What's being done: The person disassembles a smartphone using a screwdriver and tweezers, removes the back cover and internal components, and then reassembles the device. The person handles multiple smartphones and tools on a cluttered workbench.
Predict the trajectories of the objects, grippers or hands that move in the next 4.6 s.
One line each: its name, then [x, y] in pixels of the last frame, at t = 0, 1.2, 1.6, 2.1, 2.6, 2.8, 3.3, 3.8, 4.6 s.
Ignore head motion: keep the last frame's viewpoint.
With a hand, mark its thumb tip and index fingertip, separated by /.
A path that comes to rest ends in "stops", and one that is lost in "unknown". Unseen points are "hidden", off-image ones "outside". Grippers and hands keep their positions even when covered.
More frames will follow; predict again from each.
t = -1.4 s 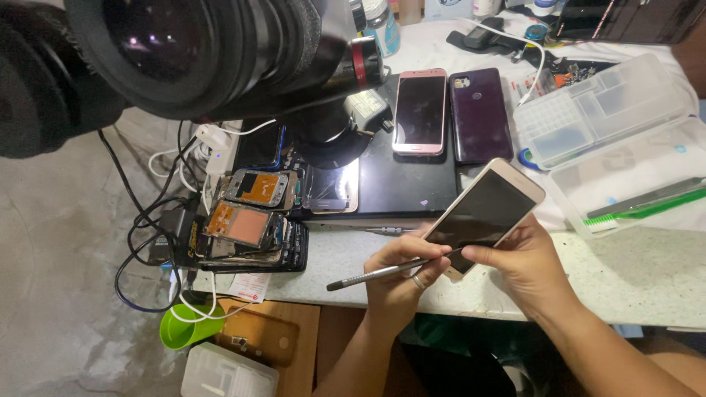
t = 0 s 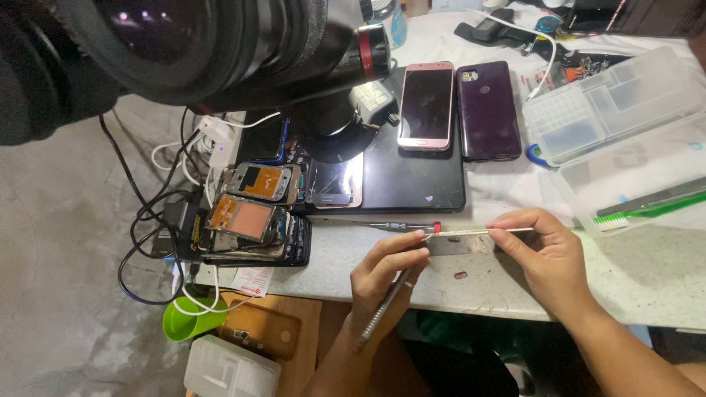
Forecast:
craft knife with silver handle and dark end: [386, 301] [416, 304] [422, 314] [405, 268] [408, 257] [404, 290] [412, 250] [422, 226] [433, 219]
left hand: [433, 261]/[426, 251] [446, 258]/[448, 254] [450, 261]/[455, 254] [454, 252]/[447, 248] [453, 251]/[450, 245] [454, 254]/[450, 252] [456, 249]/[449, 245] [456, 241]/[441, 232] [462, 239]/[445, 226]
right hand: [496, 234]/[499, 227] [496, 232]/[499, 228] [491, 236]/[501, 234] [490, 237]/[500, 236] stops

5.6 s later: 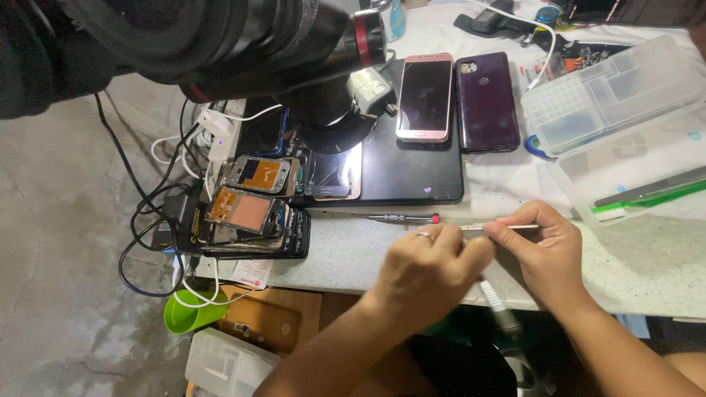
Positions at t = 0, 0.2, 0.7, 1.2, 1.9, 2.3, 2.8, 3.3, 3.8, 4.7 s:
craft knife with silver handle and dark end: [489, 292] [399, 258] [402, 240] [412, 197] [389, 259] [383, 272] [382, 271] [382, 268] [387, 264] [397, 250]
double-ended metal spudger: hidden hidden hidden hidden hidden hidden [652, 190] [643, 190] outside [534, 216]
dark gray tweezers: [651, 189] [651, 189] [651, 189] [651, 189] [651, 189] [641, 197] [636, 161] stops
left hand: [472, 249]/[464, 252] [448, 246]/[432, 248] [455, 243]/[431, 235] [456, 233]/[433, 219] [446, 242]/[429, 238] [439, 248]/[423, 245] [438, 247]/[423, 244] [438, 245]/[421, 242] [441, 242]/[426, 238] [444, 236]/[434, 233]
right hand: [493, 227]/[501, 227] [491, 231]/[499, 232] [495, 232]/[502, 232] [496, 236]/[504, 235] [636, 192]/[640, 177] [655, 202]/[650, 194] [668, 151]/[662, 147] [657, 179]/[651, 168] [701, 120]/[699, 104] [523, 223]/[532, 211]

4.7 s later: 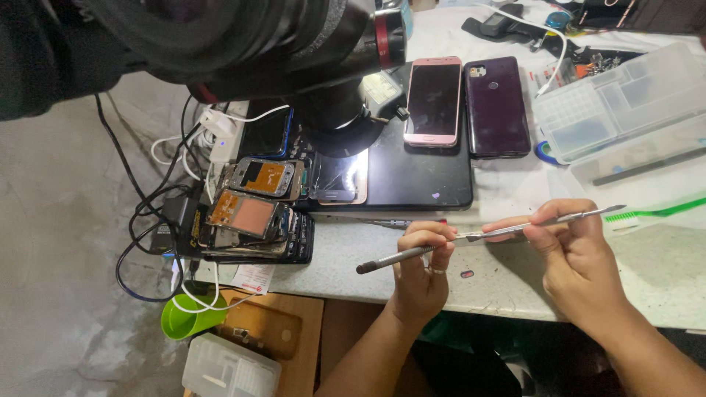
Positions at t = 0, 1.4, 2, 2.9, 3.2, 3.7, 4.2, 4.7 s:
craft knife with silver handle and dark end: [402, 256] [404, 276] [412, 258] [403, 229] [402, 230] [409, 249] [398, 244] [414, 270]
double-ended metal spudger: [543, 223] [532, 235] [533, 228] [533, 258] [523, 256] [516, 263] [517, 233] [520, 239]
right hand: [531, 230]/[540, 218] [517, 231]/[521, 227] [519, 227]/[529, 218] [504, 248]/[513, 259] [499, 251]/[511, 256] [481, 248]/[486, 249] [487, 229]/[490, 227] [488, 231]/[478, 240]

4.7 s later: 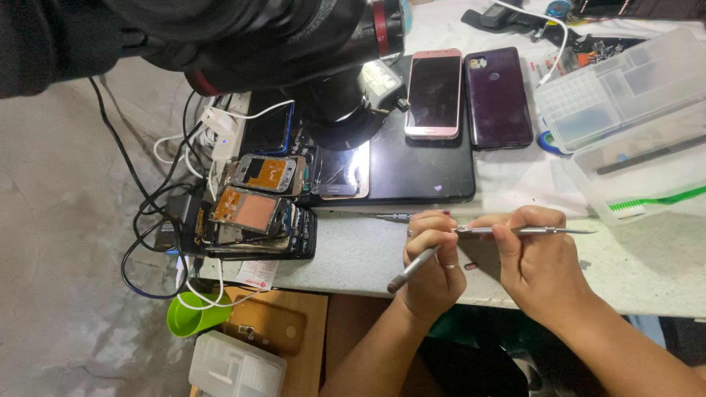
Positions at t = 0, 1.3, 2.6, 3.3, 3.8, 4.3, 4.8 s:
gold smartphone: [471, 234] [473, 231] [463, 249] [466, 230] [470, 234] [463, 241] [465, 239]
craft knife with silver handle and dark end: [417, 264] [422, 187] [429, 214] [402, 215] [423, 225] [408, 224] [407, 238]
double-ended metal spudger: [524, 230] [519, 231] [483, 241] [516, 224] [513, 232] [502, 234] [508, 232]
left hand: [455, 236]/[449, 233] [461, 213]/[452, 194] [457, 224]/[453, 218] [442, 218]/[439, 210] [455, 223]/[447, 217] [447, 223]/[442, 219] [450, 231]/[445, 224]
right hand: [491, 223]/[481, 233] [487, 227]/[503, 217] [464, 236]/[476, 219] [489, 220]/[504, 211] [482, 228]/[495, 218] stops

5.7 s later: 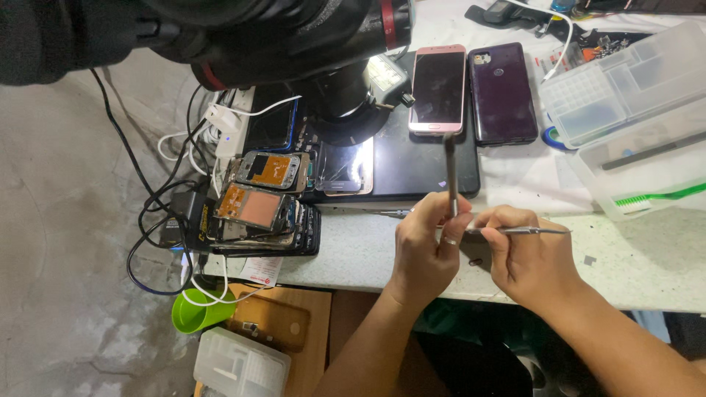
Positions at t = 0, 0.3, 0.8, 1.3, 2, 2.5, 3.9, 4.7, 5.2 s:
gold smartphone: [473, 236] [473, 241] [474, 249] [466, 252] [465, 254] hidden hidden hidden hidden
craft knife with silver handle and dark end: [452, 180] [498, 244] [462, 210] [416, 254] [433, 266] [437, 239] [432, 251] [436, 250] [432, 236]
double-ended metal spudger: [518, 230] [524, 226] [514, 233] [502, 248] [493, 270] [487, 254] [475, 247] [475, 246] [486, 232]
left hand: [465, 215]/[460, 209] [459, 232]/[472, 222] [469, 229]/[463, 222] [454, 242]/[447, 236] [466, 256]/[453, 247] [463, 234]/[453, 238] [453, 241]/[448, 240] [456, 240]/[450, 240] [452, 235]/[448, 234]
right hand: [484, 227]/[495, 217] [486, 226]/[491, 219] [483, 226]/[492, 224] [474, 247]/[482, 240] [457, 259]/[476, 252] [461, 258]/[466, 239] [459, 252]/[458, 240] [454, 251]/[455, 233] [455, 242]/[459, 233]

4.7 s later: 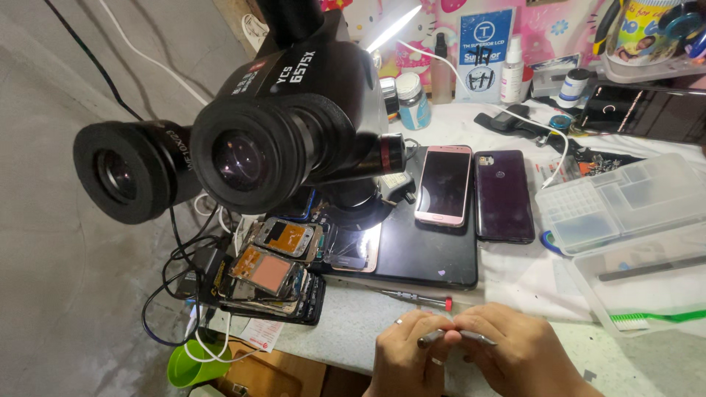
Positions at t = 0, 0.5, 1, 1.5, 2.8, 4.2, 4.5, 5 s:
gold smartphone: hidden hidden [462, 322] [457, 323] [461, 342] [448, 327] stops
craft knife with silver handle and dark end: [434, 336] [432, 321] [407, 320] [408, 298] [431, 328] [397, 371] outside [424, 302]
double-ended metal spudger: [477, 336] [488, 323] [537, 289] [536, 316] [509, 343] [506, 327] stops
left hand: [454, 329]/[449, 327] [451, 322]/[448, 320] [444, 318]/[442, 316] [443, 309]/[437, 309] [452, 328]/[448, 323] [442, 348]/[425, 333] [458, 357]/[444, 347] [445, 316]/[435, 308]
right hand: [455, 339]/[456, 319] [456, 329]/[460, 320] [491, 316]/[486, 314] [477, 332]/[478, 323] [467, 343]/[458, 327] [473, 335]/[466, 323] [476, 337]/[466, 321] [465, 335]/[464, 322]

